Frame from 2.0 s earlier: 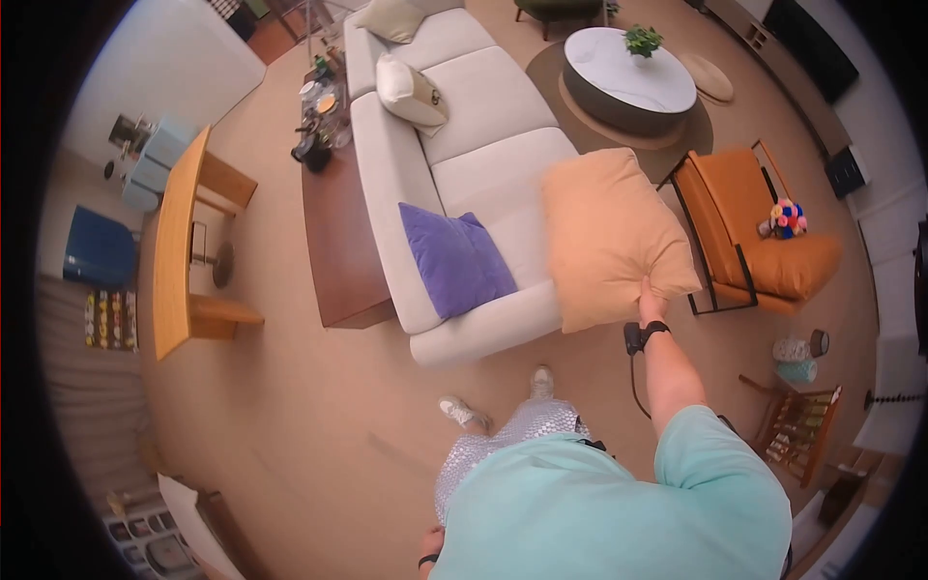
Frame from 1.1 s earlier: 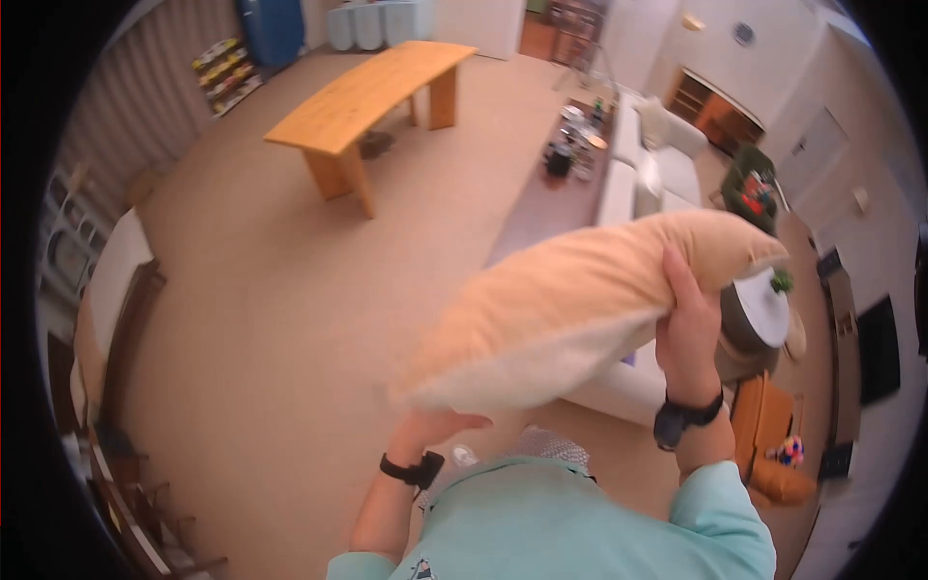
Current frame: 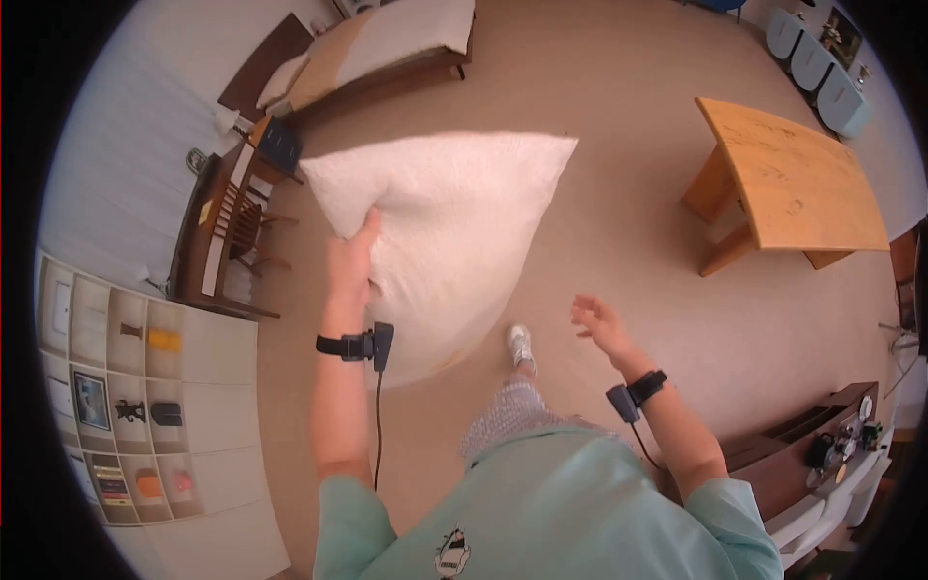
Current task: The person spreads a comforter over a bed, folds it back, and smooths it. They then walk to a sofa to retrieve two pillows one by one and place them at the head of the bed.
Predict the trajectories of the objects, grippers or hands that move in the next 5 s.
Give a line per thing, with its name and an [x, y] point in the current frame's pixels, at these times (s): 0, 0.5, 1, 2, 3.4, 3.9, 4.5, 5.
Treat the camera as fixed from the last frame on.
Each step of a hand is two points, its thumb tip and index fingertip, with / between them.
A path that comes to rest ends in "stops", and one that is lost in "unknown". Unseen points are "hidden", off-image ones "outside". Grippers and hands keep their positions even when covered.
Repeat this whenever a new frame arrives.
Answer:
peach and white pillow: [442, 239] [487, 75] [513, 14] [650, 60] outside outside outside outside
left hand: [372, 206]/[371, 200] [403, 29]/[418, 31] outside [511, 16]/[511, 20] outside outside outside outside
right hand: [573, 307]/[575, 299] [570, 108]/[591, 96] outside [666, 48]/[662, 51] outside outside outside outside

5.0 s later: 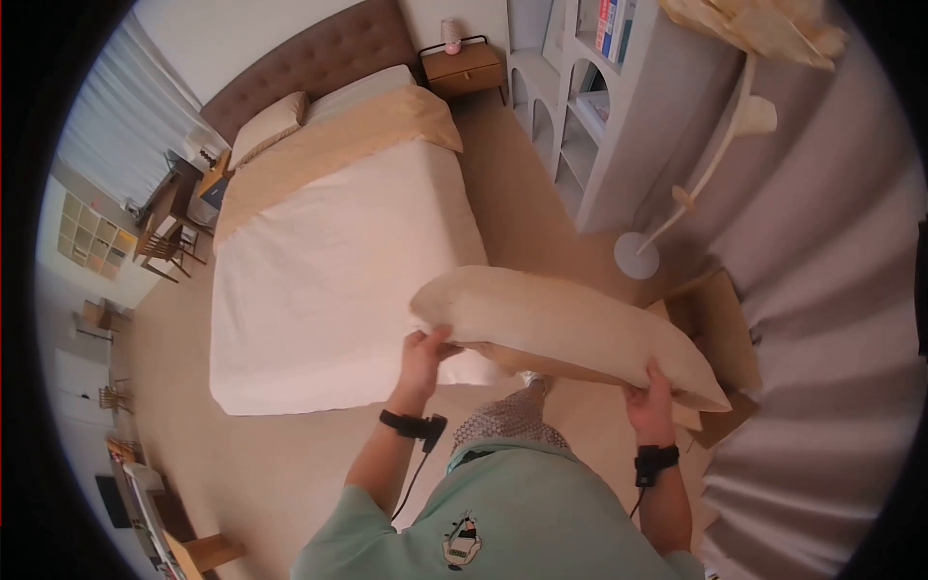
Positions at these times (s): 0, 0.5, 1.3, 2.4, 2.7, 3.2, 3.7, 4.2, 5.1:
peach and white pillow: [566, 328] [501, 207] [428, 135] [367, 56] [353, 61] [351, 71] [349, 74] [348, 84] [348, 84]
white and tan comforter: [336, 254] [336, 254] [336, 254] [336, 254] [336, 254] [336, 254] [336, 254] [336, 254] [361, 188]
left hand: [445, 327]/[454, 326] [385, 215]/[407, 232] [404, 108]/[389, 121] [341, 31]/[336, 36] [325, 48]/[324, 53] [395, 92]/[390, 100] [420, 96]/[423, 102] [432, 103]/[434, 107] [477, 124]/[480, 127]
right hand: [655, 358]/[650, 354] [538, 163]/[532, 168] [451, 78]/[448, 92] [408, 20]/[407, 25] [391, 24]/[392, 26] [394, 56]/[403, 60] [386, 53]/[389, 54] [394, 51]/[397, 53] [410, 90]/[411, 91]

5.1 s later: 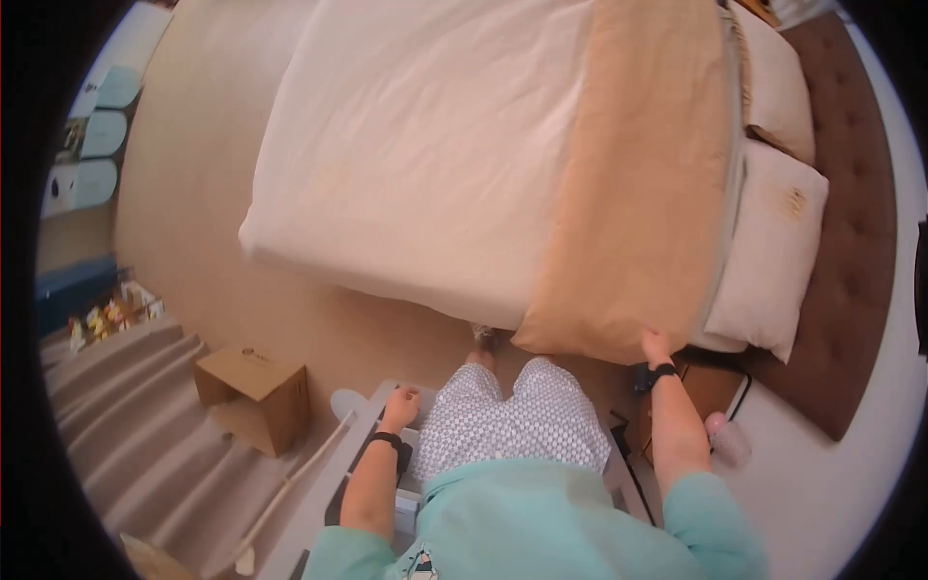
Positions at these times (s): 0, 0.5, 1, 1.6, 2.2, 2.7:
white and tan comforter: [500, 159] [484, 172] [495, 143] [483, 138] [434, 118] [434, 118]
left hand: [417, 394]/[417, 393] [417, 377]/[414, 376] [438, 361]/[433, 360] [425, 392]/[422, 391] [373, 407]/[373, 406] [283, 376]/[285, 375]
right hand: [643, 331]/[646, 330] [665, 305]/[675, 304] [688, 323]/[688, 323] [599, 308]/[614, 274] [542, 324]/[548, 317] [377, 298]/[389, 297]

